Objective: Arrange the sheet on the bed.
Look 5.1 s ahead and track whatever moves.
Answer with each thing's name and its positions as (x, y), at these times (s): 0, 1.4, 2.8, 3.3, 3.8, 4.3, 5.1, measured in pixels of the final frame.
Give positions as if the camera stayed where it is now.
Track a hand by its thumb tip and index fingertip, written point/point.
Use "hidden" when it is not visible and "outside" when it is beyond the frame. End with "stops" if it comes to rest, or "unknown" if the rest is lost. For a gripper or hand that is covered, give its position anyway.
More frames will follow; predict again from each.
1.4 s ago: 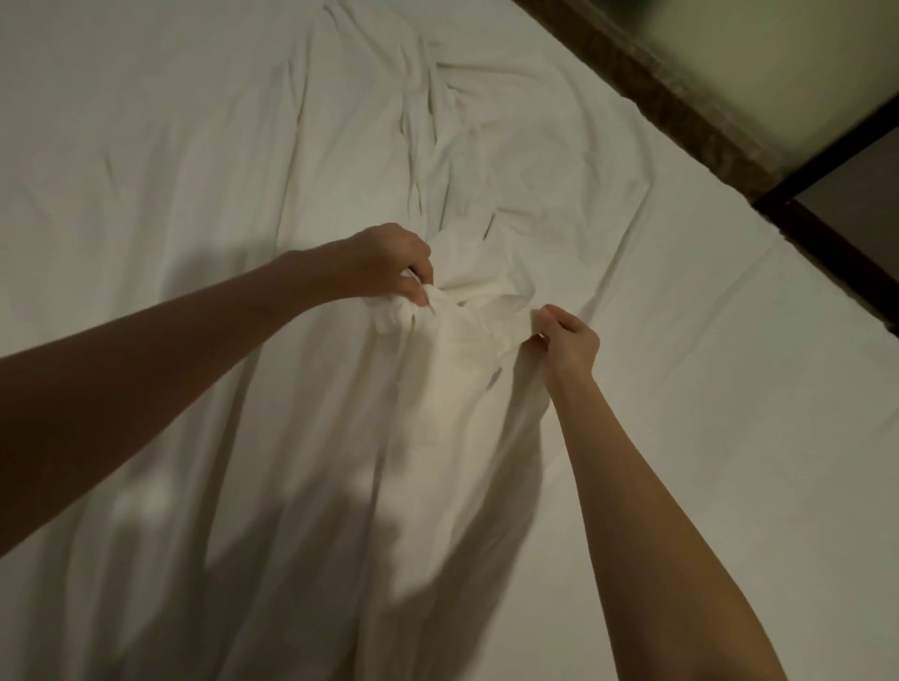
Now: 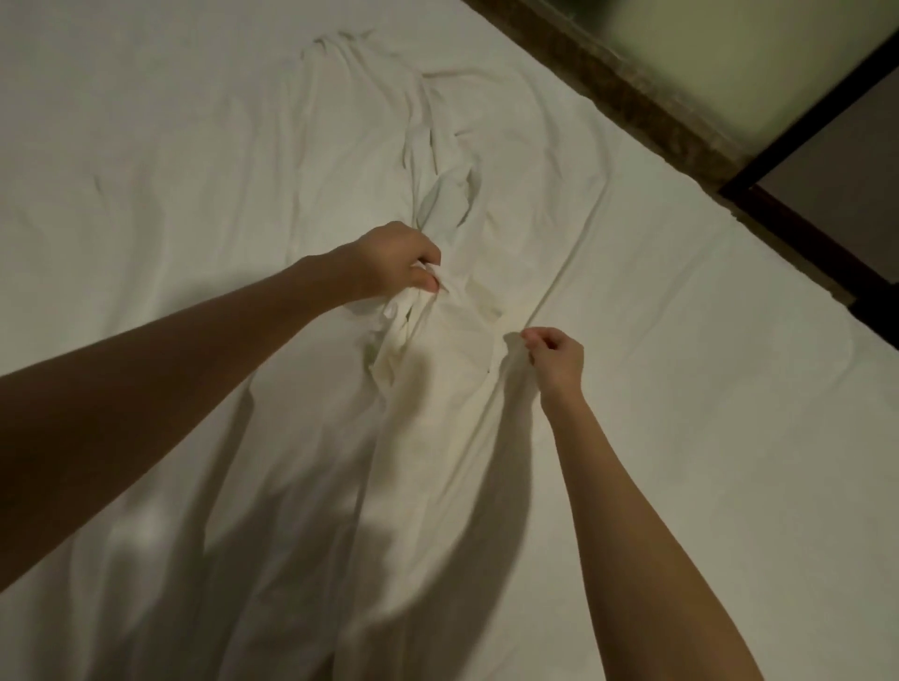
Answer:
loose white bed sheet: (393, 372) (383, 359) (355, 369) (465, 399) (483, 446) (451, 405) (465, 347)
left hand: (435, 281)/(422, 275) (438, 254)/(433, 248) (451, 282)/(454, 274) (538, 277)/(538, 270) (643, 359)/(664, 345) (514, 292)/(556, 261) (576, 200)/(555, 178)
right hand: (529, 342)/(522, 339) (455, 416)/(474, 424) (499, 302)/(503, 318) (789, 375)/(794, 374) (680, 365)/(666, 375) (557, 335)/(605, 313) (653, 297)/(652, 290)

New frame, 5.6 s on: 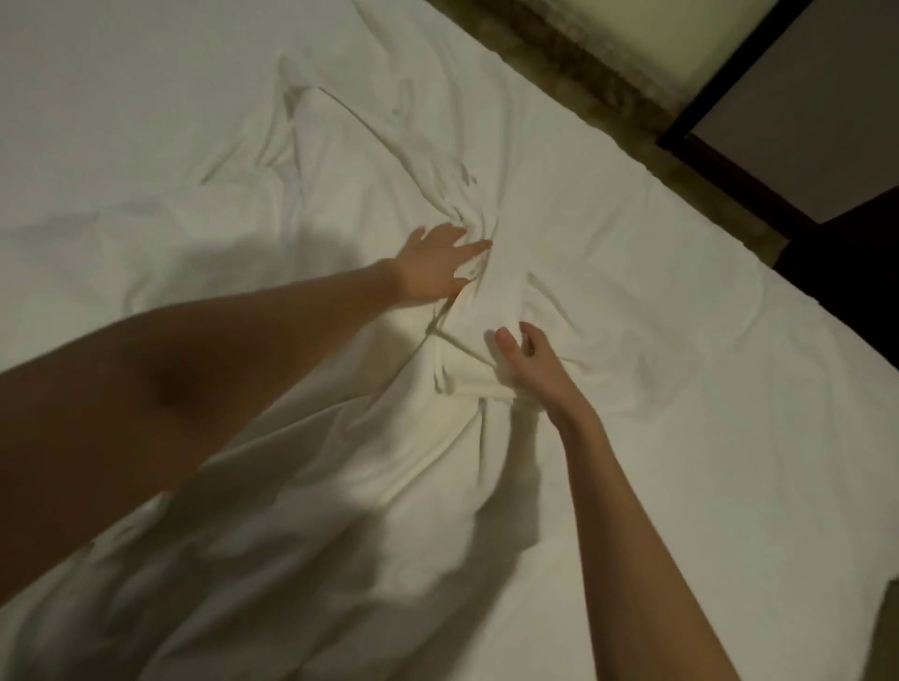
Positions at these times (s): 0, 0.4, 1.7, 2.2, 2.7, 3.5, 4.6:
loose white bed sheet: (400, 379) (432, 400) (365, 376) (299, 386) (300, 428) (300, 428) (216, 449)
left hand: (470, 281)/(483, 237) (545, 285)/(533, 245) (433, 462)/(463, 426) (288, 487)/(319, 443) (193, 481)/(232, 457) outside outside
right hand: (492, 335)/(516, 325) (591, 365)/(584, 358) (553, 514)/(561, 523) (413, 549)/(450, 513) (273, 557)/(333, 514) outside outside

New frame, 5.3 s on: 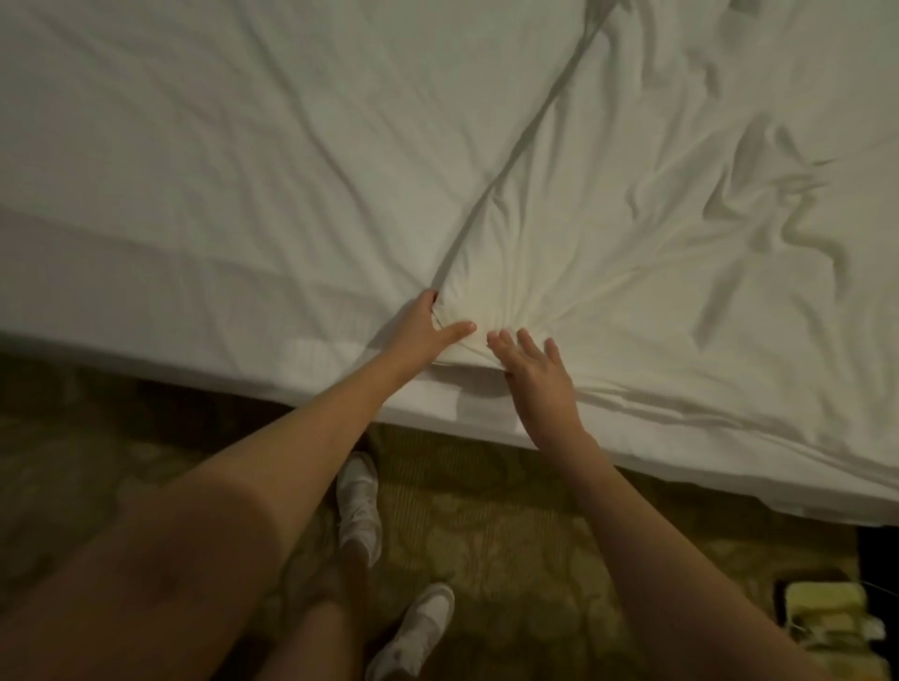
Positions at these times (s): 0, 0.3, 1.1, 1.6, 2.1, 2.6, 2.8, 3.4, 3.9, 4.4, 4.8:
loose white bed sheet: (674, 225) (644, 281) (734, 218) (734, 218) (734, 218) (734, 218) (663, 75) outside outside outside outside
left hand: (477, 321)/(452, 294) (458, 404)/(429, 369) (482, 282)/(467, 229) (569, 10)/outside outside outside outside outside outside outside outside
right hand: (513, 368)/(493, 334) (495, 446)/(475, 404) (546, 330)/(562, 283) (649, 78)/(668, 48) outside outside outside outside outside outside outside

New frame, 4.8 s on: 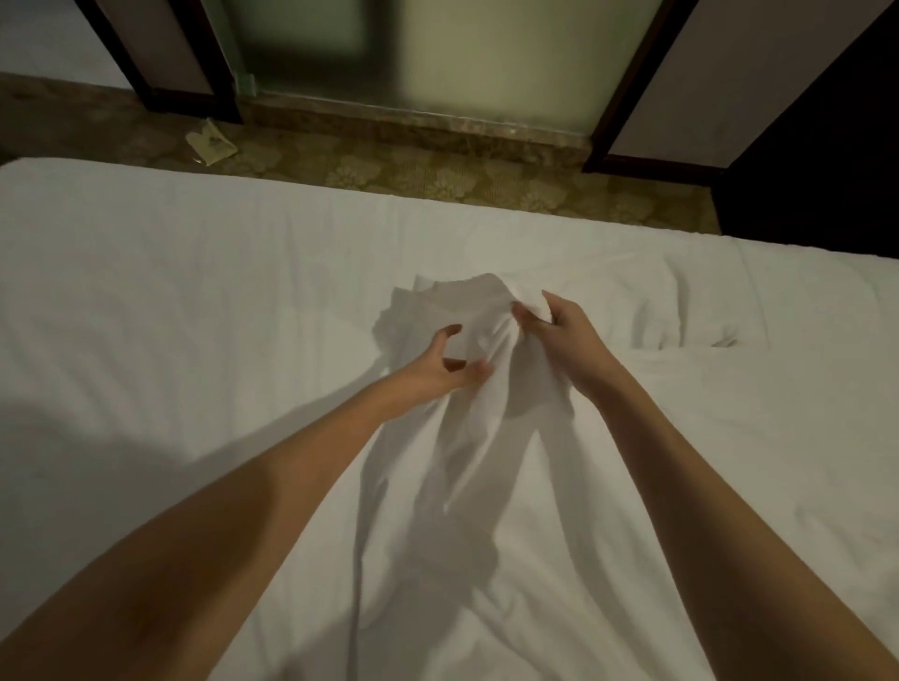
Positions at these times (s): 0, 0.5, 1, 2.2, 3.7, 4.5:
loose white bed sheet: (548, 484) (529, 465) (485, 450) (469, 433) outside outside
left hand: (488, 363)/(457, 327) (452, 290)/(455, 291) (326, 314)/(314, 285) (388, 322)/(369, 315) outside outside
right hand: (513, 305)/(502, 311) (451, 283)/(438, 287) (402, 363)/(409, 319) (476, 342)/(474, 279) outside outside

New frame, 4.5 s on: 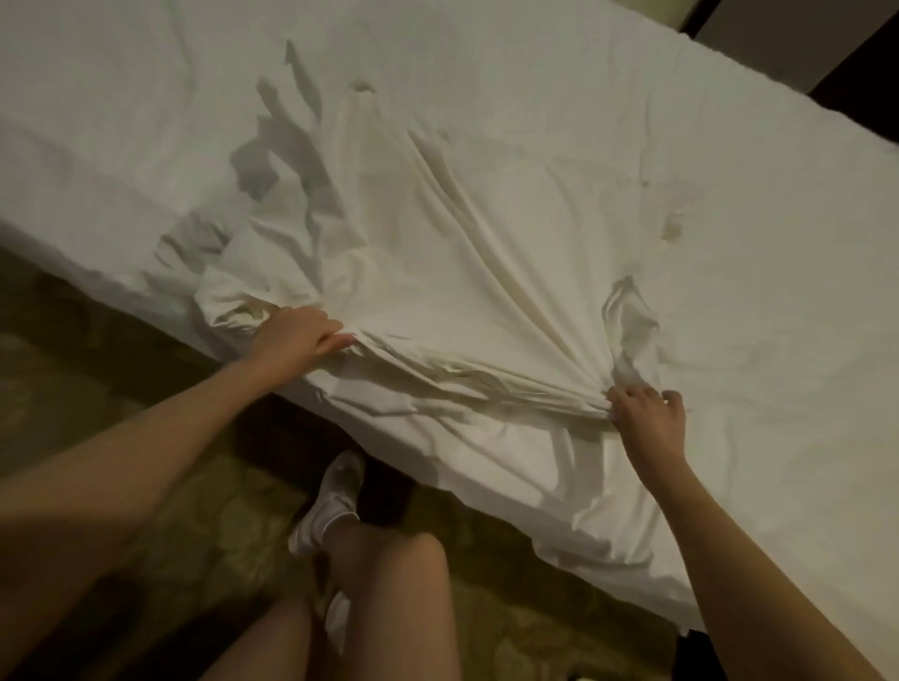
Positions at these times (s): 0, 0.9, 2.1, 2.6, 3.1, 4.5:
loose white bed sheet: (449, 302) (463, 312) (417, 256) (387, 206) (349, 197) (361, 205)
left hand: (353, 335)/(328, 346) (400, 372)/(397, 327) (326, 99)/(313, 102) (306, 58)/(296, 71) (285, 68)/(273, 95) (179, 155)/(179, 177)
right hand: (631, 435)/(621, 418) (568, 429)/(580, 391) (390, 139)/(412, 143) (373, 91)/(390, 106) (332, 72)/(347, 75) (256, 176)/(256, 154)

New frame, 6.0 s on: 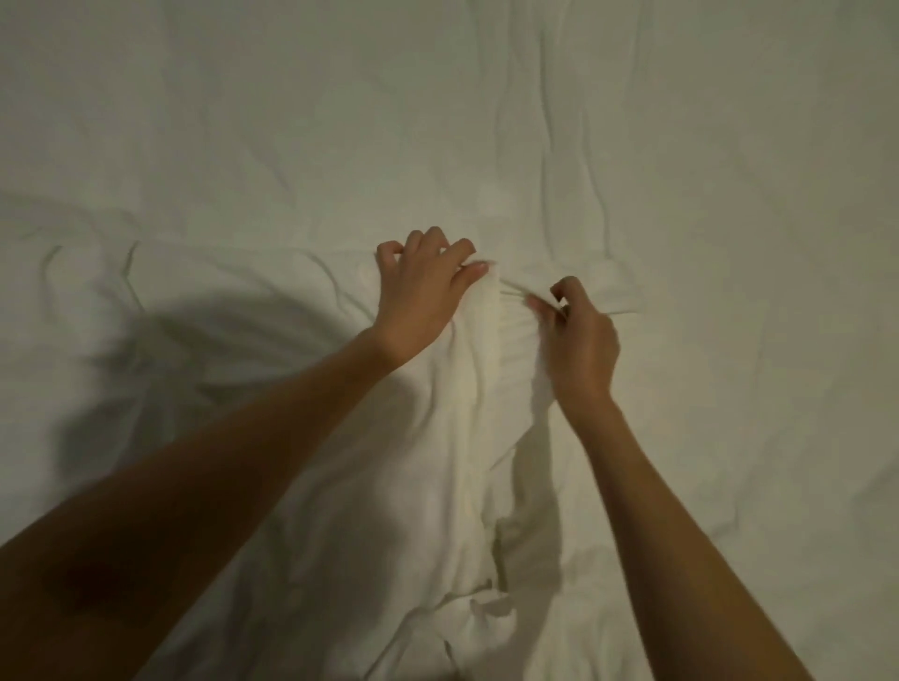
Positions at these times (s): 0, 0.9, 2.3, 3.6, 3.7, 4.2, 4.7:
loose white bed sheet: (379, 449) (420, 458) (349, 475) (387, 501) (387, 501) (335, 518) (297, 571)
left hand: (477, 257)/(465, 255) (578, 265)/(555, 273) (456, 344)/(465, 329) (483, 303)/(497, 244) (514, 361)/(521, 306) (516, 545)/(512, 499) (489, 559)/(481, 549)
right hand: (546, 289)/(558, 299) (631, 302)/(638, 336) (478, 301)/(461, 303) (647, 321)/(637, 291) (620, 345)/(632, 315) (532, 493)/(546, 447) (496, 599)/(514, 561)

